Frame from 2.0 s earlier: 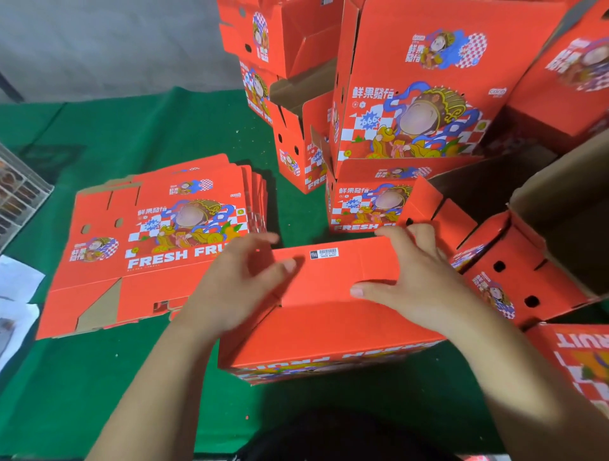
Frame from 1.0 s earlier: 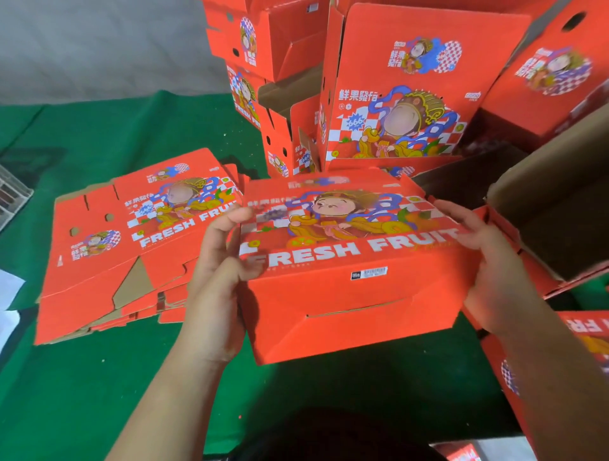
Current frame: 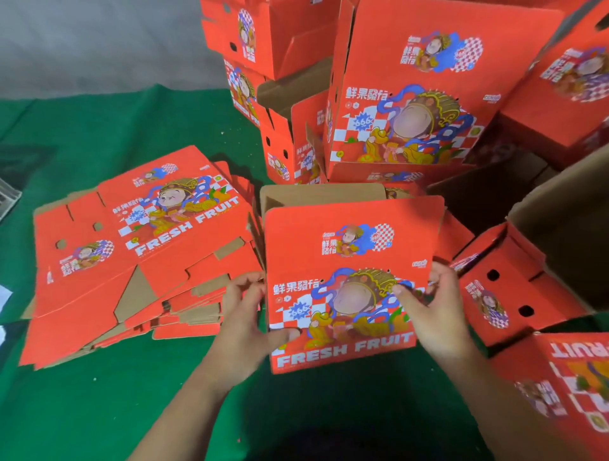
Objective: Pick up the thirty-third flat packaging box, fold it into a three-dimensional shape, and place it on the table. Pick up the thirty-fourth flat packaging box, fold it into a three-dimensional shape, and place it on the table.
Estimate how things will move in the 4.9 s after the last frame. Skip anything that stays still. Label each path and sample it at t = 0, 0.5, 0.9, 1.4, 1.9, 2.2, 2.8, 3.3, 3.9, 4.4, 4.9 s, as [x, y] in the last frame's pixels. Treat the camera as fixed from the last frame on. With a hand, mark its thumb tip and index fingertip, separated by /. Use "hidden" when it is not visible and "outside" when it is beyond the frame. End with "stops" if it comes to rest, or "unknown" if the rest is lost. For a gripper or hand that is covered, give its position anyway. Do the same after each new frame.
red Fresh Fruit cardboard box: [350, 280] [378, 258] [373, 227] [379, 189] [408, 179] [456, 201] stops
red Fresh Fruit cardboard box: [138, 242] [138, 242] [138, 242] [138, 242] [138, 242] [144, 242] [203, 241] [242, 194] [306, 208] [332, 247] [337, 320]
left hand: [300, 332]/[285, 290] [346, 338]/[323, 294] [302, 312]/[286, 288] [320, 253]/[298, 224] [343, 257]/[344, 244] [238, 243]/[216, 216] [265, 248]/[268, 235] [302, 210]/[310, 193] [198, 141]/[122, 118] [202, 201]/[230, 243] [244, 296]/[247, 266]
right hand: [397, 292]/[415, 266] [445, 264]/[446, 248] [409, 274]/[433, 249] [350, 241]/[414, 225] [359, 257]/[395, 250] [300, 259]/[318, 248] [264, 299]/[279, 267] [301, 227]/[291, 214] [344, 184]/[341, 170] [400, 193]/[409, 195] [334, 227]/[325, 214]

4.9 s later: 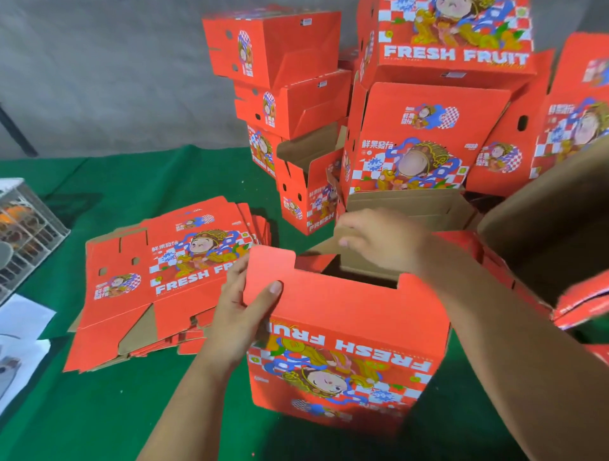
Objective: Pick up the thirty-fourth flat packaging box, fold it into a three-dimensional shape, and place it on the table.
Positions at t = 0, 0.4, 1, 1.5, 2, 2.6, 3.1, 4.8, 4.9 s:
red Fresh Fruit cardboard box: [344, 333] [340, 326] [324, 316] [333, 298] [331, 294] [330, 299] [339, 289] [330, 173] [351, 133]
left hand: [273, 284]/[274, 264] [268, 319]/[266, 329] [263, 313]/[254, 334] [244, 265]/[259, 263] [251, 261]/[194, 232] [283, 267]/[281, 252] [298, 250]/[297, 229] [209, 141]/[166, 84] [245, 146]/[211, 67]
right hand: [339, 239]/[333, 231] [313, 237]/[317, 235] [347, 250]/[353, 237] [342, 252]/[350, 219] [354, 259]/[376, 217] [360, 276]/[371, 241] [403, 276]/[422, 234] [434, 109]/[460, 88] [465, 111]/[473, 111]

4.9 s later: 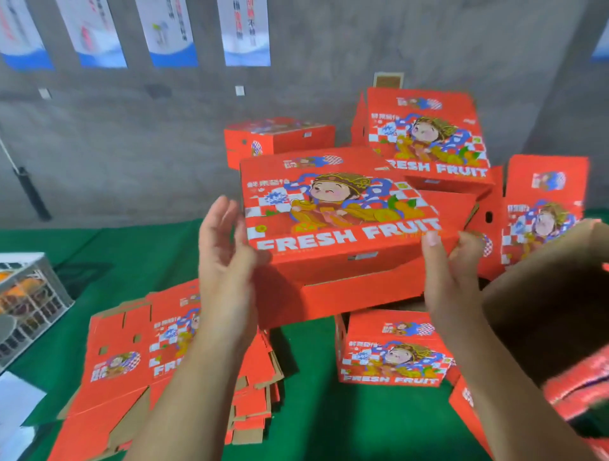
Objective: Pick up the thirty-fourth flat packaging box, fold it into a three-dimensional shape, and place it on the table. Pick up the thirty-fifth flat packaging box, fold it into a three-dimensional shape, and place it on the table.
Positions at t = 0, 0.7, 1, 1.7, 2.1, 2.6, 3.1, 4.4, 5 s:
red Fresh Fruit cardboard box: [343, 236] [391, 221] [469, 206] [443, 248] stops
red Fresh Fruit cardboard box: [147, 366] [147, 366] [147, 366] [147, 366] [162, 340] [179, 344] [210, 290] [287, 346] [329, 412]
left hand: [258, 259]/[237, 203] [355, 276]/[311, 242] [382, 271]/[379, 238] [339, 290]/[349, 283] [228, 355]/[217, 336] [214, 387]/[228, 369] [244, 297]/[250, 288] [218, 291]/[229, 305] [290, 395]/[301, 374]
right hand: [426, 238]/[436, 229] [427, 282]/[448, 259] [407, 290]/[457, 260] [347, 301]/[342, 286] [248, 354]/[250, 332] [263, 375]/[274, 349] [242, 404]/[267, 351] [394, 316]/[385, 312] unknown

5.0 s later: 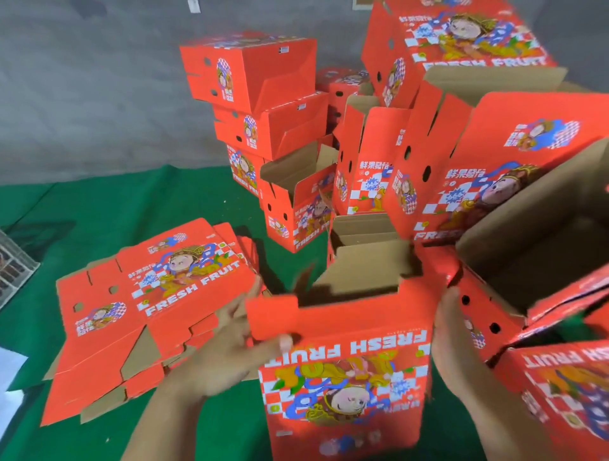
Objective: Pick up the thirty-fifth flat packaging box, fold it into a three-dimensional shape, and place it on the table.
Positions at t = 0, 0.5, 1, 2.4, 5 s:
red Fresh Fruit cardboard box: [344, 352] [339, 300] [349, 302] [348, 300] [282, 201]
left hand: [294, 337]/[302, 315] [292, 322]/[294, 301] [269, 308]/[269, 279] [316, 298]/[301, 275] [200, 227]/[221, 213]

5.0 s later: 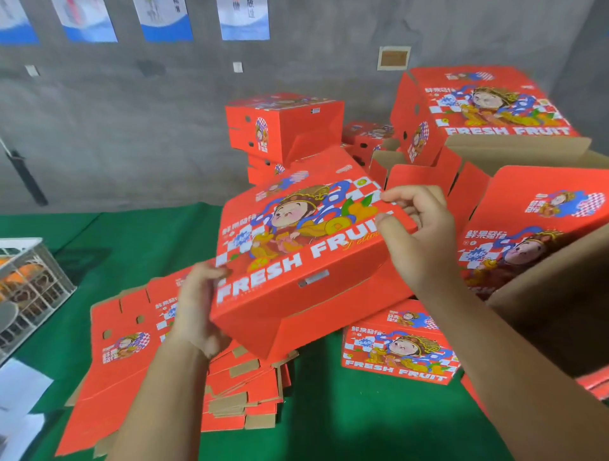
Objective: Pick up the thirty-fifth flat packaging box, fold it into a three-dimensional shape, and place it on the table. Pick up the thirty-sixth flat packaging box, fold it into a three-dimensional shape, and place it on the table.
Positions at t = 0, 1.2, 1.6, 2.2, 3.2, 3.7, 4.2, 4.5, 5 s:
red Fresh Fruit cardboard box: [309, 255] [345, 161] [319, 178] stops
red Fresh Fruit cardboard box: [138, 352] [138, 352] [138, 352] [188, 352] [272, 259] [344, 305] [382, 385] [369, 384] [355, 380]
left hand: [230, 270]/[249, 256] [326, 235]/[334, 225] [277, 292]/[283, 284] [225, 402]/[221, 355] [267, 295]/[258, 269] [280, 287]/[227, 253] [340, 350]/[334, 310] [316, 358]/[309, 357] [302, 343]/[272, 311]
right hand: [381, 219]/[378, 205] [334, 244]/[337, 214] [284, 306]/[285, 280] [279, 401]/[289, 375] [330, 298]/[328, 269] [383, 267]/[358, 260] [367, 281]/[350, 282] [362, 300]/[354, 277] [395, 340]/[413, 328]

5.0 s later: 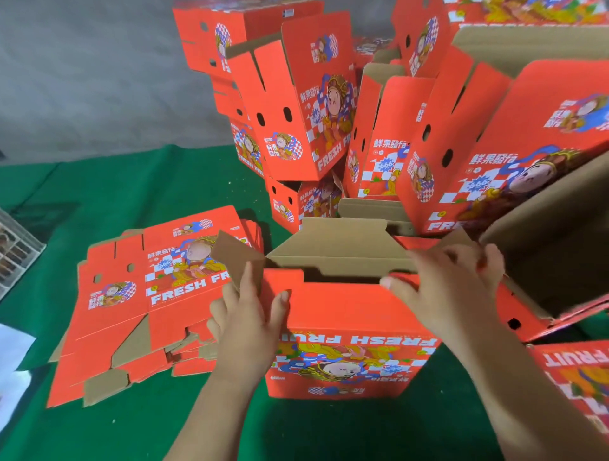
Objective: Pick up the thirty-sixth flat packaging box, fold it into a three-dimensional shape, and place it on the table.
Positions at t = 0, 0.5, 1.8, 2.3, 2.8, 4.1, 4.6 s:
red Fresh Fruit cardboard box: [344, 318] [338, 321] [340, 325] [306, 326] [260, 327] [276, 214] [257, 220]
left hand: [286, 289]/[252, 258] [302, 292]/[293, 260] [304, 268]/[285, 252] unknown
right hand: [385, 279]/[405, 266] [385, 291]/[385, 265] [363, 289]/[380, 256] unknown

